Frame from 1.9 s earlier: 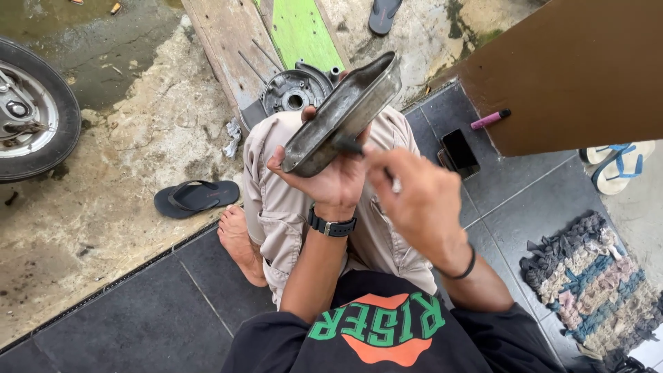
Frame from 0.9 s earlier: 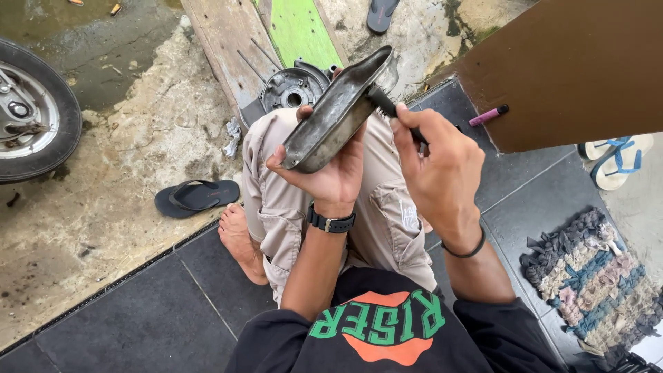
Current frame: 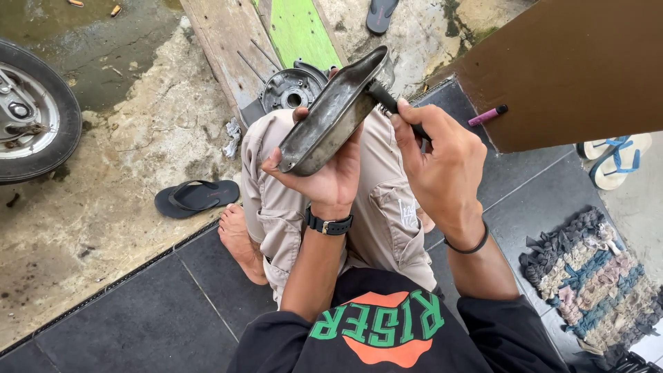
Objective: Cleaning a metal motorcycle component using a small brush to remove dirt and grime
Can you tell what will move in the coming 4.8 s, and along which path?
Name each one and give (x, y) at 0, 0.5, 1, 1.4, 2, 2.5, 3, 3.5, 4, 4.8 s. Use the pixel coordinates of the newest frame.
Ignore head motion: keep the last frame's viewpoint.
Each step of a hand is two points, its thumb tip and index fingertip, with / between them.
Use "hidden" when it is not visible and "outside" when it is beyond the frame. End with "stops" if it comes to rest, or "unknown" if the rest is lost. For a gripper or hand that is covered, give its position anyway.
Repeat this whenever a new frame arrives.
small black brush: (396, 109) (398, 111) (369, 140) (394, 114) (339, 170) (348, 162) (369, 143) (381, 126) (389, 110) (339, 165)
right hand: (395, 115)/(397, 118) (399, 123)/(400, 121) (372, 151)/(370, 155) (394, 127)/(395, 128) (344, 179)/(346, 182) (352, 175)/(356, 177) (372, 150)/(371, 155) (384, 137)/(382, 140) (389, 120)/(391, 120) (344, 176)/(347, 185)

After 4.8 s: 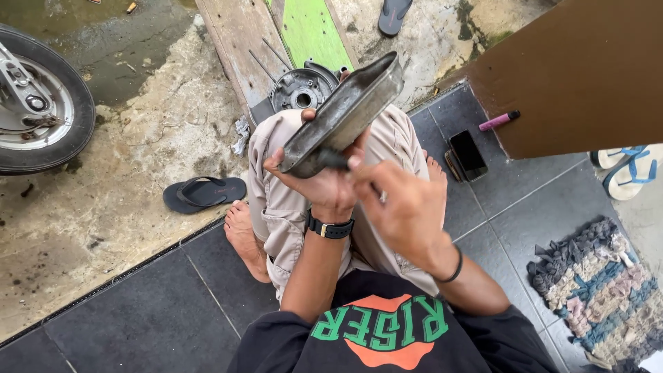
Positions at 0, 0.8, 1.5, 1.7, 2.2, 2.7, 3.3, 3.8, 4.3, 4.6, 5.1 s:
oblong metal tray-shaped cover: (342, 115) (348, 113) (353, 113) (351, 115) (354, 115) (351, 117) (359, 118) (358, 119) (357, 120) (354, 120) (352, 121)
small black brush: (345, 164) (416, 98) (368, 136) (413, 95) (419, 96) (411, 104) (385, 128) (384, 128) (375, 136) (409, 110) (411, 106)
left hand: (277, 147)/(306, 115) (279, 145)/(314, 112) (284, 143)/(317, 114) (286, 144)/(316, 117) (288, 146)/(318, 115) (279, 139)/(322, 98) (295, 139)/(328, 104) (294, 141)/(323, 103) (294, 140)/(327, 105) (290, 143)/(322, 105) (286, 143)/(321, 106)
right hand: (350, 175)/(352, 184) (417, 102)/(421, 98) (361, 130)/(370, 152) (404, 94)/(417, 98) (415, 97)/(427, 100) (397, 105)/(417, 107) (370, 123)/(397, 129) (374, 125)/(393, 128) (368, 131)/(387, 136) (398, 106)/(415, 113) (403, 106)/(420, 110)

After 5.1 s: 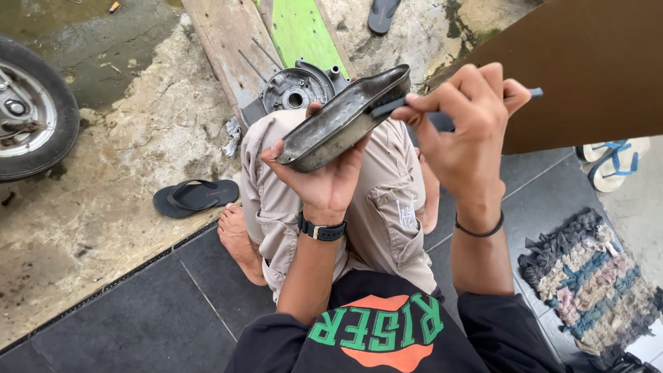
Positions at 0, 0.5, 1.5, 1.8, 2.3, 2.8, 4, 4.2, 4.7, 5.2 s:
small black brush: (403, 103) (401, 101) (403, 95) (342, 143) (341, 146) (345, 151) (402, 104) (345, 151) (353, 145) (352, 148)
right hand: (394, 102)/(412, 106) (391, 100)/(410, 105) (394, 95)/(411, 94) (354, 137)/(359, 142) (351, 143)/(357, 143) (346, 153)/(356, 146) (390, 103)/(410, 106) (356, 161)/(355, 160) (358, 152)/(365, 153) (353, 154)/(361, 160)

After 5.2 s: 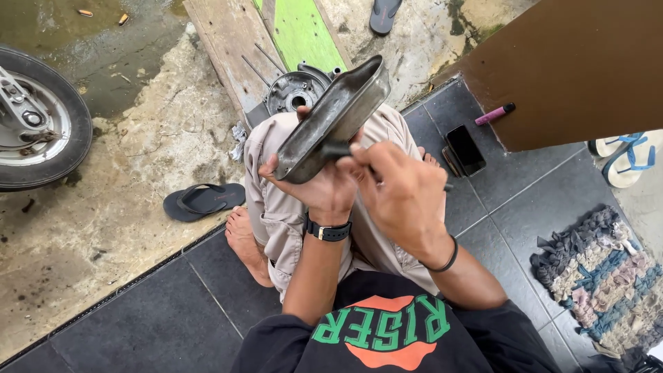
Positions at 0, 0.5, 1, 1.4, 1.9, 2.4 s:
oblong metal tray-shaped cover: (333, 118) (334, 117) (333, 118) (337, 117) (384, 99) (375, 124)
small black brush: (347, 151) (346, 152) (337, 164) (419, 104) (455, 64) (429, 87)
left hand: (268, 153)/(297, 106) (271, 154)/(298, 107) (271, 155)/(299, 107) (275, 154)/(302, 100) (360, 160)/(345, 87) (359, 135)/(364, 107)
right hand: (348, 157)/(356, 163) (350, 158)/(355, 162) (335, 172)/(343, 174) (397, 98)/(415, 80) (427, 68)/(427, 26) (393, 97)/(403, 56)

